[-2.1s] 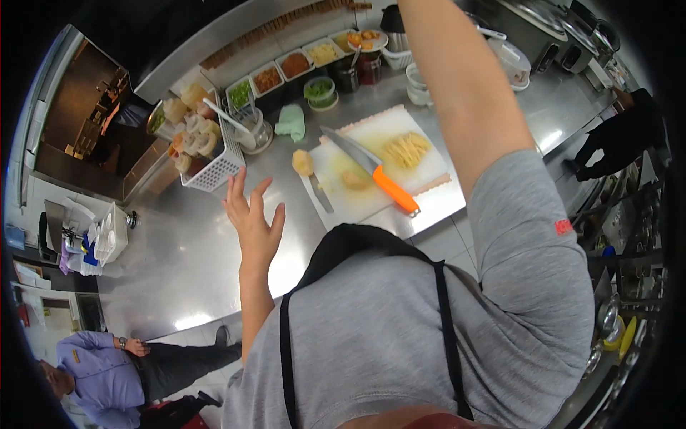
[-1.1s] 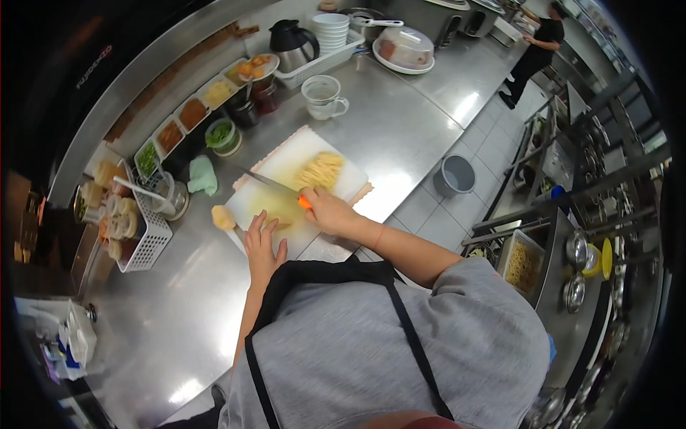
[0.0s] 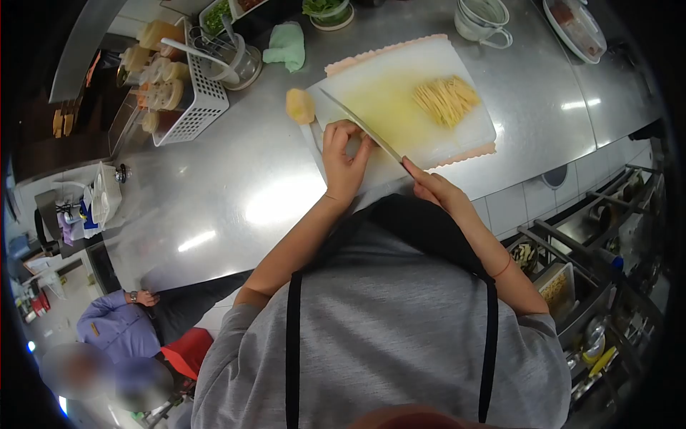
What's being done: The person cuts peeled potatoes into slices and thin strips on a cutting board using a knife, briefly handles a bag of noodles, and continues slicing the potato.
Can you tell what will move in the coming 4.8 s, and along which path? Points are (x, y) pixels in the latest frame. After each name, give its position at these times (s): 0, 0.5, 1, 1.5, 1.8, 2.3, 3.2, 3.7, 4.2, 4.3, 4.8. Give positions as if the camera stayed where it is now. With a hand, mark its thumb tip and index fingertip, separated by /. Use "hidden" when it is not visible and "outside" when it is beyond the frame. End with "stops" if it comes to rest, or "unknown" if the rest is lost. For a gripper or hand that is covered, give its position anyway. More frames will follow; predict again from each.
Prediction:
chef's knife with orange handle: (388, 150) (400, 160) (400, 158) (404, 163) (407, 164) (409, 165) (409, 162) (404, 154) (391, 146) (396, 149) (404, 161)
peeled potato piece with a cut face: (355, 142) (363, 137) stops
right hand: (415, 188)/(406, 162) (432, 199)/(421, 166) (433, 195)/(421, 161) (442, 201)/(428, 167) (442, 202)/(430, 167) (445, 201)/(432, 169) (444, 191)/(429, 165) (439, 177)/(423, 154) (419, 165)/(406, 148) (425, 168)/(412, 148) (439, 192)/(424, 165)

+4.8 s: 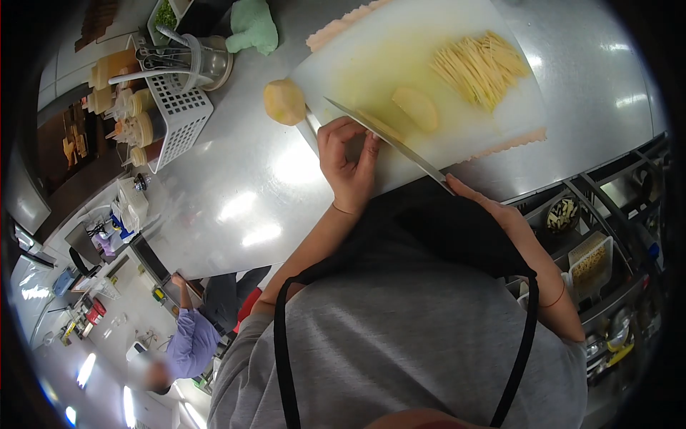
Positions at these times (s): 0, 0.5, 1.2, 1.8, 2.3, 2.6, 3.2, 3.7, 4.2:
chef's knife with orange handle: (426, 166) (431, 171) (428, 168) (414, 150) (417, 161) (421, 166) (418, 157) (409, 148) (420, 141)
right hand: (470, 213)/(452, 177) (477, 221)/(460, 182) (471, 214)/(454, 176) (455, 188)/(436, 154) (458, 205)/(441, 166) (462, 214)/(446, 173) (465, 197)/(445, 162) (449, 184)/(430, 151) (458, 181)/(440, 151)

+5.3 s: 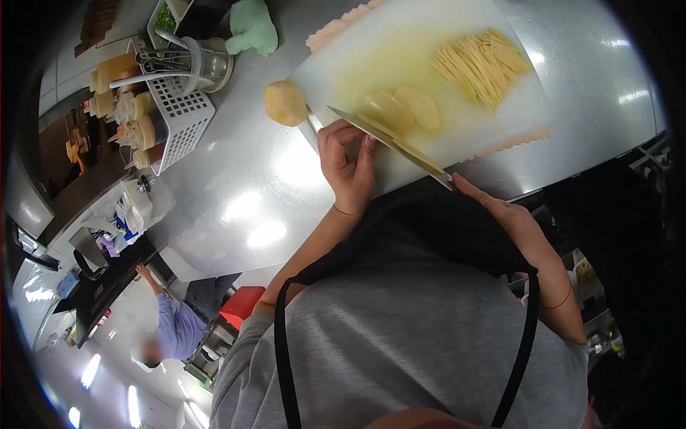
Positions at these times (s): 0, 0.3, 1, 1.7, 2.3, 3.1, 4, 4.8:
chef's knife with orange handle: (429, 169) (430, 171) (429, 167) (425, 159) (412, 143) (423, 168) (421, 160) (409, 148)
right hand: (474, 215)/(459, 175) (477, 218)/(462, 178) (475, 213)/(460, 174) (472, 198)/(451, 167) (449, 175)/(432, 150) (472, 215)/(456, 173) (467, 200)/(447, 166) (445, 181)/(432, 155)

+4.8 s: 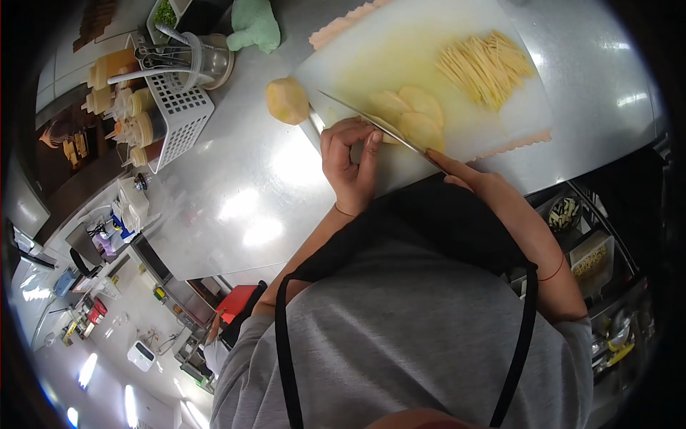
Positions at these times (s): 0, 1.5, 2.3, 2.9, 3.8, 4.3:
chef's knife with orange handle: (413, 148) (430, 160) (432, 168) (425, 170) (422, 164) (411, 151)
right hand: (448, 181)/(436, 155) (469, 204)/(455, 175) (472, 216)/(459, 181) (475, 222)/(457, 186) (464, 206)/(449, 174) (447, 188)/(436, 161)

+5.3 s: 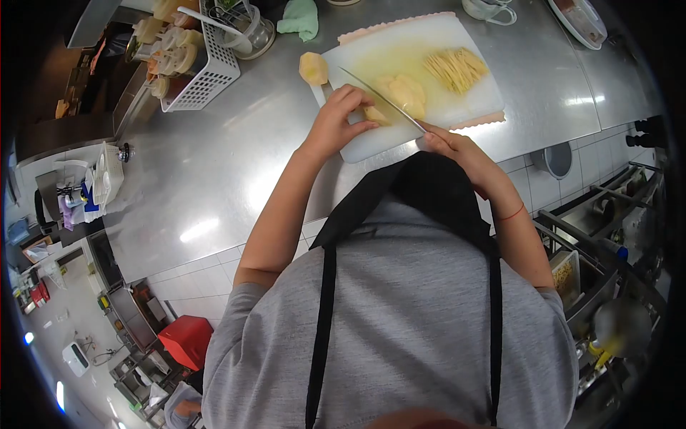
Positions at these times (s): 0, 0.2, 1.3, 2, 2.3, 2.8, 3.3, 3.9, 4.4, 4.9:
chef's knife with orange handle: (411, 119) (436, 107) (462, 105) (464, 103) (464, 105) (459, 106) (488, 157) (501, 150) (498, 143) (496, 143)
left hand: (374, 126)/(372, 106) (368, 124)/(367, 104) (399, 94)/(400, 80) (398, 101)/(396, 94) (388, 98)/(383, 88) (388, 97)/(380, 85) (380, 87)/(376, 79) (401, 101)/(399, 84) (384, 98)/(378, 90) (387, 90)/(385, 74)
right hand: (428, 135)/(418, 122) (450, 125)/(437, 113) (472, 124)/(463, 110) (476, 123)/(468, 109) (473, 126)/(466, 112) (468, 128)/(462, 112) (506, 178)/(496, 167) (515, 171)/(507, 157) (513, 167)/(504, 152) (508, 165)/(501, 149)

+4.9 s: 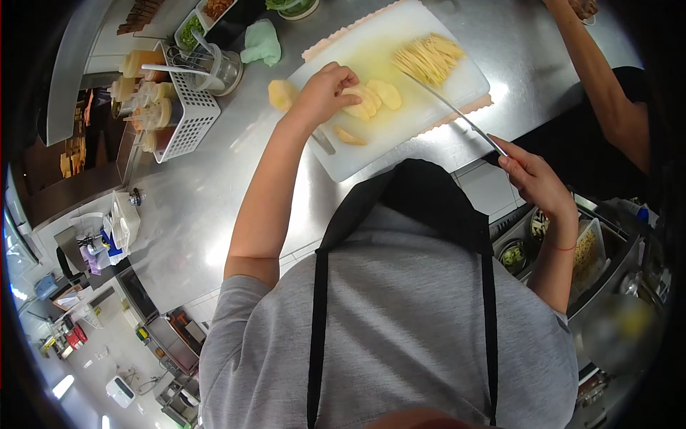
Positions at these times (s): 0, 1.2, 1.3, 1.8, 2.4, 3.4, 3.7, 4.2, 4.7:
chef's knife with orange handle: (482, 134) (477, 141) (475, 141) (476, 141) (451, 133) (442, 104) (411, 95) (398, 93) (400, 94)
left hand: (359, 100)/(354, 84) (377, 95)/(366, 84) (375, 94)/(365, 83) (374, 89)/(368, 79) (370, 94)/(360, 72) (374, 86)/(363, 78) (371, 108)/(369, 102) (369, 106)/(368, 100) (363, 106)/(369, 100)
right hand: (498, 158)/(490, 139) (493, 161)/(485, 144) (493, 161)/(485, 145) (492, 160)/(483, 144) (467, 157)/(461, 146) (462, 128)/(467, 134) (426, 109)/(435, 108) (413, 112)/(423, 107) (413, 112)/(423, 109)

